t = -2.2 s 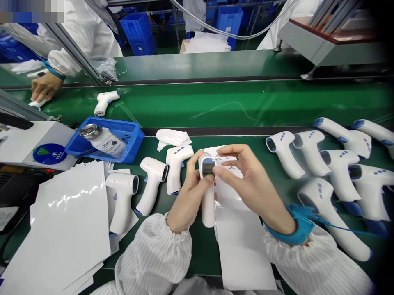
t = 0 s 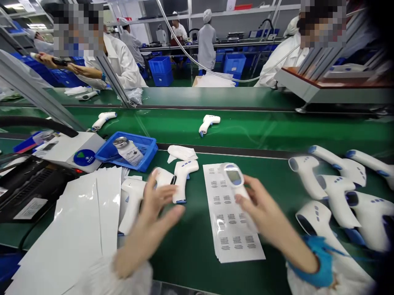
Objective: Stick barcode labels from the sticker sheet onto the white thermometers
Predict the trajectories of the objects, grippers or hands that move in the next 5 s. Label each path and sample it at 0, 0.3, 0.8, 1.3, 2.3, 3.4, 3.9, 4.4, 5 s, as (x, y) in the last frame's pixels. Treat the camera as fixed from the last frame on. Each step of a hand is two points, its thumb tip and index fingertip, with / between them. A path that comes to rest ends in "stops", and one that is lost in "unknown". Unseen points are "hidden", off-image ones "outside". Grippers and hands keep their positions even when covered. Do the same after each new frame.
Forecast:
white infrared thermometer: (238, 187) (219, 204) (212, 194) (216, 189) (220, 191) (222, 191) (222, 193) (216, 193) (212, 184)
left hand: (195, 204)/(172, 171) (230, 194)/(209, 170) (223, 187)/(208, 167) (224, 184)/(212, 168) (228, 197)/(217, 169) (231, 198)/(219, 171) (223, 192)/(217, 172) (216, 181)/(216, 177) (211, 179)/(210, 171)
right hand: (237, 191)/(234, 177) (223, 231)/(216, 205) (225, 214)/(223, 195) (230, 182)/(228, 184) (226, 181)/(227, 184) (227, 180)/(228, 182) (227, 180)/(228, 183) (228, 177)/(224, 180) (221, 189)/(225, 184)

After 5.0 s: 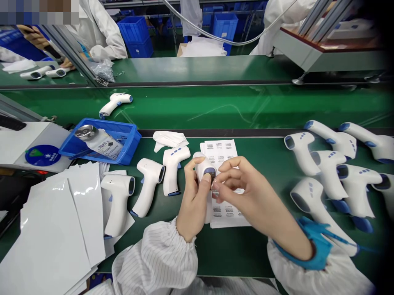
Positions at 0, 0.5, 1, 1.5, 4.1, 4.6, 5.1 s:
white infrared thermometer: (206, 180) (212, 186) (216, 97) (129, 104) stops
white infrared thermometer: (317, 208) (317, 208) (314, 206) (312, 204) hidden outside outside
left hand: (205, 170)/(203, 160) (219, 197)/(207, 157) (206, 173)/(194, 155) (216, 183)/(211, 164) unknown
right hand: (216, 181)/(221, 175) (220, 159)/(219, 166) (205, 129)/(212, 120) (307, 215)/(316, 218) unknown

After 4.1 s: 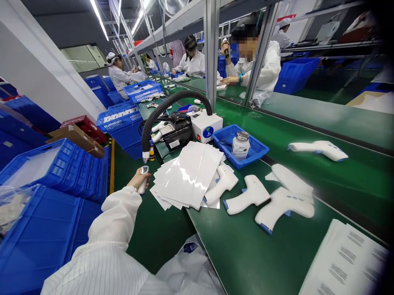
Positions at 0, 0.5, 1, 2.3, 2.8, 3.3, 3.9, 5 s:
white infrared thermometer: hidden (146, 179) (199, 181) outside outside outside outside (304, 205)
white infrared thermometer: hidden hidden outside outside outside outside outside (313, 140)

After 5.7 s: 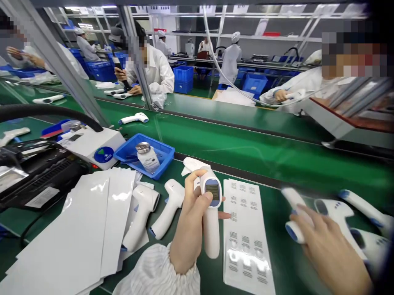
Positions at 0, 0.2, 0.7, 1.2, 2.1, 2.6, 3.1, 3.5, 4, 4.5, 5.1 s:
white infrared thermometer: (211, 209) (287, 254) hidden hidden (351, 280) (352, 282) hidden (346, 279) (333, 269) (347, 275) (349, 276)
white infrared thermometer: (298, 213) (330, 247) outside stops
left hand: (211, 189)/(205, 173) (250, 221)/(234, 182) (275, 240)/(258, 197) (279, 238)/(262, 195) (285, 261)/(262, 197) (281, 261)/(258, 195) unknown
right hand: (309, 231)/(292, 217) (326, 267)/(303, 242) (290, 226)/(302, 241) (285, 222)/(302, 217) (271, 235)/(264, 203) (279, 231)/(277, 211) (275, 217)/(278, 212) (276, 229)/(291, 233) (271, 223)/(282, 220) (274, 219)/(288, 220) (276, 219)/(288, 220)

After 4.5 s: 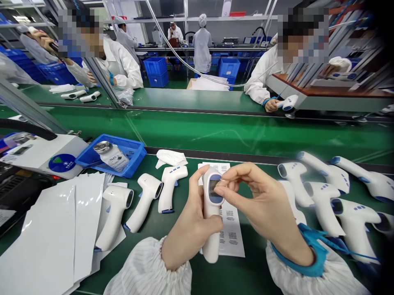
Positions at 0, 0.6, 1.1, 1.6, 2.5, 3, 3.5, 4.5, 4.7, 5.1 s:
white infrared thermometer: (212, 208) (214, 209) (213, 208) (212, 211) (204, 119) (196, 119) stops
white infrared thermometer: (288, 102) (288, 102) (288, 102) (288, 102) (288, 102) (244, 120) (211, 207) (210, 200) (209, 200) (209, 197)
left hand: (226, 220)/(211, 168) (225, 220)/(211, 168) (217, 195)/(208, 168) (216, 199)/(208, 170) (197, 181)/(193, 165) (187, 171)/(187, 162) (217, 200)/(202, 176) (217, 198)/(204, 176) (218, 197)/(205, 176) (221, 197)/(206, 175)
right hand: (217, 186)/(224, 183) (219, 186)/(224, 183) (219, 186)/(223, 184) (220, 182)/(226, 174) (212, 132)/(217, 131) (241, 142)/(240, 133) (226, 210)/(221, 210) (219, 206)/(217, 209) (222, 219)/(222, 225) (214, 188)/(214, 191)

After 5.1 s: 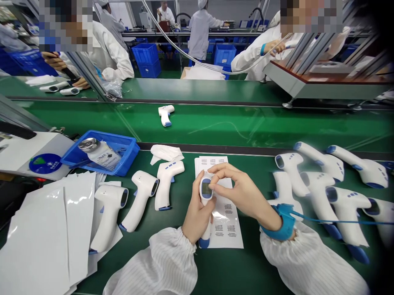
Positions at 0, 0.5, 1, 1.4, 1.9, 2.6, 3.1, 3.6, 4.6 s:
white infrared thermometer: (206, 205) (205, 205) (205, 205) (205, 205) (204, 207) (204, 210) (205, 213) (206, 169) (191, 114)
left hand: (219, 192)/(203, 171) (218, 196)/(205, 171) (218, 196)/(205, 172) (218, 198)/(205, 172) (209, 192)/(204, 172) (211, 209)/(204, 173) (206, 188)/(203, 173) (204, 188)/(191, 166) (210, 188)/(211, 181)
right hand: (211, 184)/(212, 187) (208, 182)/(209, 184) (207, 180)/(208, 183) (207, 181)/(208, 183) (207, 180)/(208, 183) (203, 192)/(201, 178) (209, 175)/(206, 178) (208, 183)/(207, 166) unknown

